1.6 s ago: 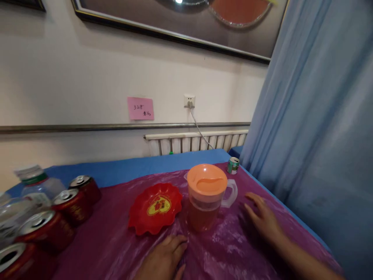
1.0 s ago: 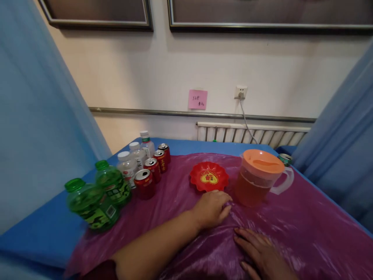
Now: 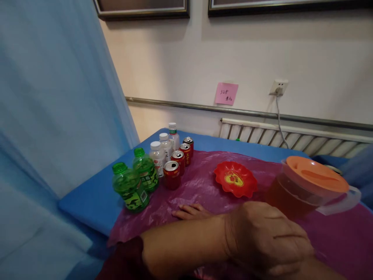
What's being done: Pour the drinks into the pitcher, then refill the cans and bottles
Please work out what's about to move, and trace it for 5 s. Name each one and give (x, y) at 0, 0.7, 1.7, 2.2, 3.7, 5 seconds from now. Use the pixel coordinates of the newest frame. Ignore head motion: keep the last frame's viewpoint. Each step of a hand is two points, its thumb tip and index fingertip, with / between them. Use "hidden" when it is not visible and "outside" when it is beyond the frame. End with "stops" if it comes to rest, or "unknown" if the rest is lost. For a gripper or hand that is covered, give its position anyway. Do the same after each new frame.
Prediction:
clear pitcher with orange lid: (303, 191) (303, 191) (303, 191) (303, 191) (292, 177) (283, 183)
red drink can: (172, 175) (172, 175) (209, 165) (229, 159) (237, 169) (241, 172)
left hand: (305, 270)/(310, 264) (163, 246)/(165, 226) unknown

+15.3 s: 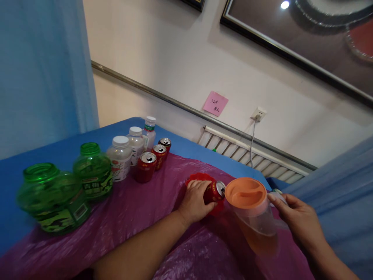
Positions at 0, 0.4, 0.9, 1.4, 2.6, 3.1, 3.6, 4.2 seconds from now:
clear pitcher with orange lid: (252, 214) (252, 214) (252, 215) (251, 214) (251, 204) (257, 205) (256, 205) (265, 202)
red drink can: (215, 194) (215, 194) (215, 194) (214, 193) (215, 183) (222, 185) (230, 188) (249, 207)
left hand: (213, 204)/(214, 185) (213, 205)/(214, 186) (213, 204)/(214, 186) (213, 204)/(214, 185) (213, 191)/(208, 175) (215, 194)/(209, 177) (218, 197)/(213, 178) (224, 214)/(226, 190)
right hand: (268, 196)/(275, 207) (268, 196)/(276, 208) (268, 196)/(275, 209) (268, 195)/(275, 208) (284, 196)/(281, 206) (295, 208)/(287, 217) (299, 212)/(286, 214) (224, 220)/(241, 198)

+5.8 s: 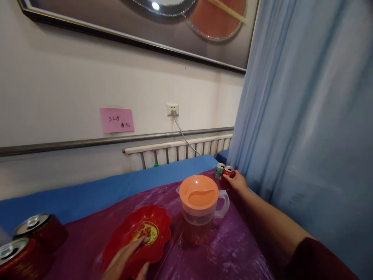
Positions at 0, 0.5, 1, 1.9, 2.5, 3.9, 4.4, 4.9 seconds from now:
red drink can: (228, 173) (229, 174) (228, 176) (233, 183) stops
red drink can: (20, 261) (20, 261) (20, 261) (20, 261) (20, 261) outside outside outside

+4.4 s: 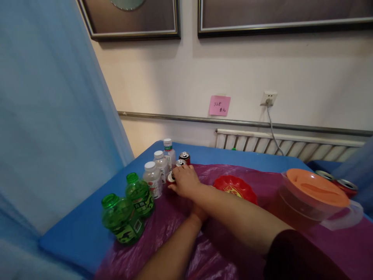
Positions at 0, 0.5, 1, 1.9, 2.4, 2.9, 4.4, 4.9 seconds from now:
clear pitcher with orange lid: (305, 201) (305, 201) (305, 201) (305, 201) (305, 201) (302, 196) (281, 195) (282, 194)
red drink can: (173, 180) (214, 191) (220, 197) (209, 163) (231, 179) (229, 183) (237, 189) (238, 189)
right hand: (169, 186)/(173, 176) (224, 190)/(225, 171) (236, 193)/(236, 181) outside/(184, 273) (290, 273)/(279, 250) (346, 197)/(333, 202) (292, 172)/(309, 184) (293, 172)/(302, 180)

